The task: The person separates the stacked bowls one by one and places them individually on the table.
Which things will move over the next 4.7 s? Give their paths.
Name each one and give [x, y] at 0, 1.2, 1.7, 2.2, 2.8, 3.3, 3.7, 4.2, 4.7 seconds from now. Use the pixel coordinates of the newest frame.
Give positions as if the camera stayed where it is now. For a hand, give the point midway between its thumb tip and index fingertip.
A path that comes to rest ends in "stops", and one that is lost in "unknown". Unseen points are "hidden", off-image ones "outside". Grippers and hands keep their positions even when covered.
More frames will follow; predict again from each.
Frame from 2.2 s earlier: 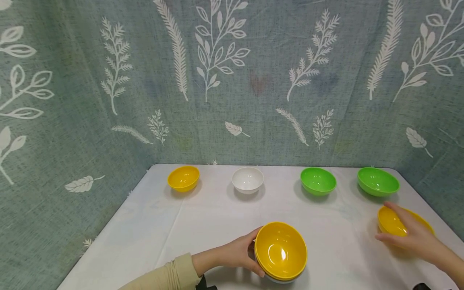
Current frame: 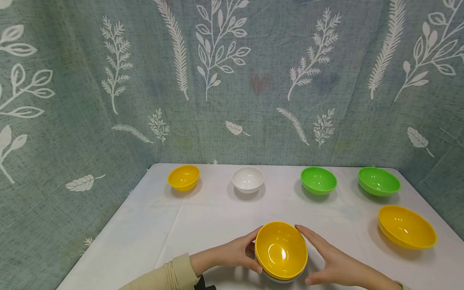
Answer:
wide yellow bowl: [281, 250] [281, 250] [282, 250] [282, 251] [283, 249] [285, 248] [288, 244] [295, 238] [303, 231]
right hand: [290, 249] [277, 247] [278, 247] [277, 248] [278, 246] [280, 244] [284, 240] [291, 236] [298, 229]

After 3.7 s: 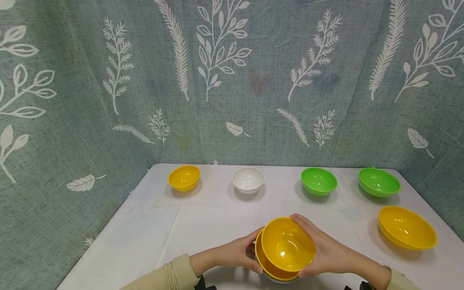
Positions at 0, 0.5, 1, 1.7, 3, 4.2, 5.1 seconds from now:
wide yellow bowl: [289, 244] [296, 238] [303, 232] [317, 223] [329, 223] [333, 225] [333, 224]
right hand: [285, 241] [291, 236] [298, 230] [312, 221] [325, 220] [329, 223] [329, 224]

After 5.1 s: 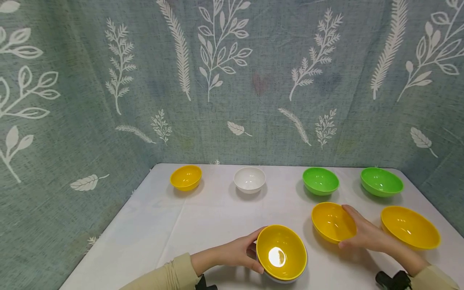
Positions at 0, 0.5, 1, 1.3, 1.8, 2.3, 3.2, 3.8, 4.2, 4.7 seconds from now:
right hand: [331, 224] [331, 224] [331, 223] [328, 223] [311, 231] [299, 242] [290, 249] [289, 250] stops

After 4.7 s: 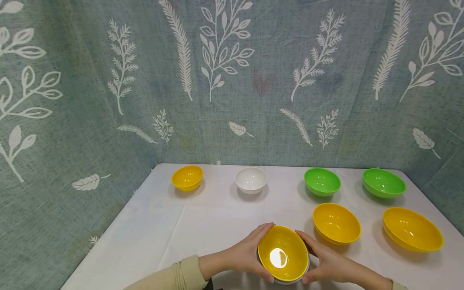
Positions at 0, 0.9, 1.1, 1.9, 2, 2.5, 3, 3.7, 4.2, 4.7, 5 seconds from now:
deep yellow bowl: [283, 253] [283, 253] [282, 251] [269, 228] [267, 225] [255, 219] [248, 217] stops
left hand: [266, 246] [265, 246] [264, 243] [252, 223] [250, 220] [240, 215] [233, 214] stops

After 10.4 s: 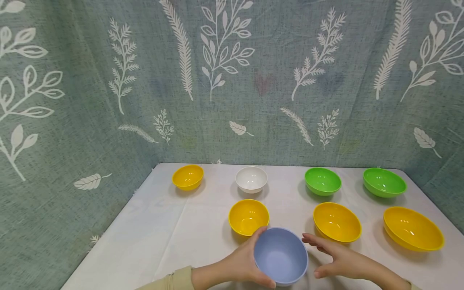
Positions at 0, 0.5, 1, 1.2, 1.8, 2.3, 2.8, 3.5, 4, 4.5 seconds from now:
light blue bowl: [281, 256] [274, 253] [269, 244] [265, 239] [253, 231] [238, 223] [226, 216] [207, 207] [196, 206] [188, 207]
left hand: [262, 251] [255, 247] [250, 241] [246, 236] [234, 228] [221, 221] [210, 214] [192, 207] [182, 206] [173, 208]
right hand: [299, 251] [304, 251] [310, 248] [315, 246] [326, 244] [336, 242] [342, 240] [344, 238] [348, 235] [352, 232]

